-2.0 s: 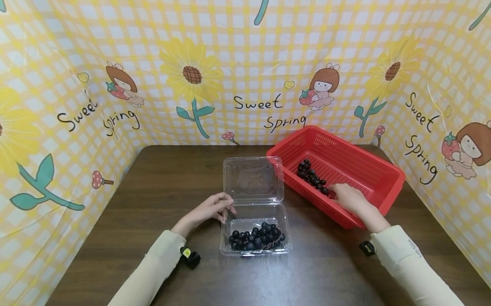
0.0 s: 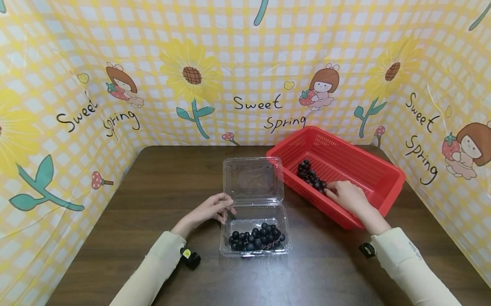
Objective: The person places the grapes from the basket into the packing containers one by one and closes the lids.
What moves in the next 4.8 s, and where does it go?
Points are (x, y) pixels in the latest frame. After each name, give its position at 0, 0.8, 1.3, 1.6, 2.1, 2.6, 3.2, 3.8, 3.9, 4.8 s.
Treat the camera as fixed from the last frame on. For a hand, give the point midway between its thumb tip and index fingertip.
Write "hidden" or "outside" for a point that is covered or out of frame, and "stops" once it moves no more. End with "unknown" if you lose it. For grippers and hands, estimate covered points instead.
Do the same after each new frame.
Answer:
right hand: (314, 191) (314, 187) (314, 184) (314, 184) (315, 183) (315, 181) (316, 179) (317, 177) (318, 177) (323, 173)

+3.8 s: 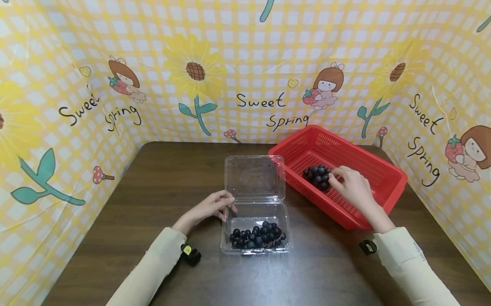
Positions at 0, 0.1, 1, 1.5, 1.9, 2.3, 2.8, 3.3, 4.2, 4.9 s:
bunch of dark grapes: (318, 177) (318, 177) (322, 176) (324, 176) (326, 174) (327, 173) (329, 172) (330, 170) (334, 169) (337, 168)
right hand: (320, 177) (320, 176) (325, 173) (327, 171) (329, 169) (330, 168) (332, 166) (334, 164) (338, 160) (342, 157)

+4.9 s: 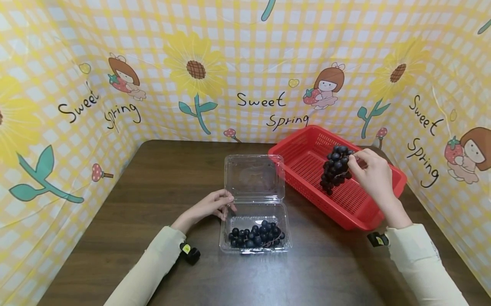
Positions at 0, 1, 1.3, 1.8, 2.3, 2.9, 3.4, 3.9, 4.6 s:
right hand: (342, 158) (345, 153) (346, 153) (346, 153) (347, 152) (347, 151) stops

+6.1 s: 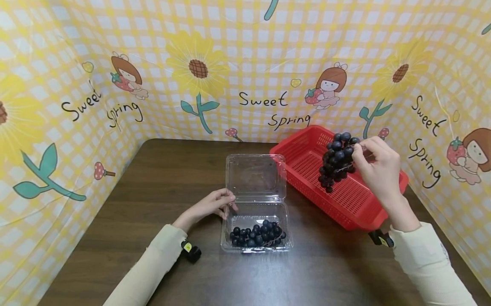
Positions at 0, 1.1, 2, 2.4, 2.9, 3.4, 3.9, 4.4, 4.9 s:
bunch of dark grapes: (338, 160) (333, 161) (332, 161) (328, 162) (325, 163) (324, 165) (321, 166) (319, 168) (314, 169)
right hand: (347, 149) (342, 150) (342, 150) (338, 151) (335, 152) (334, 153) (330, 154) (327, 155) (322, 157)

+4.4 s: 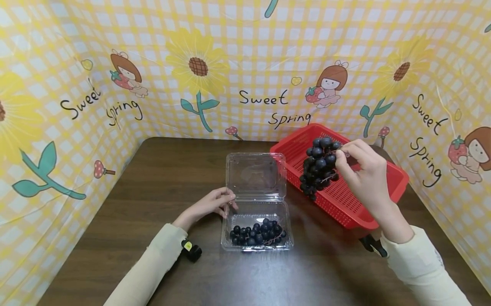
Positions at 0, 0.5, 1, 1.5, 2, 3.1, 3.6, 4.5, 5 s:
bunch of dark grapes: (319, 167) (314, 168) (310, 172) (306, 175) (302, 179) (297, 182) (295, 185) (292, 189) (290, 192)
right hand: (327, 154) (322, 156) (317, 159) (313, 164) (310, 167) (304, 171) (300, 174) (297, 178) (295, 180)

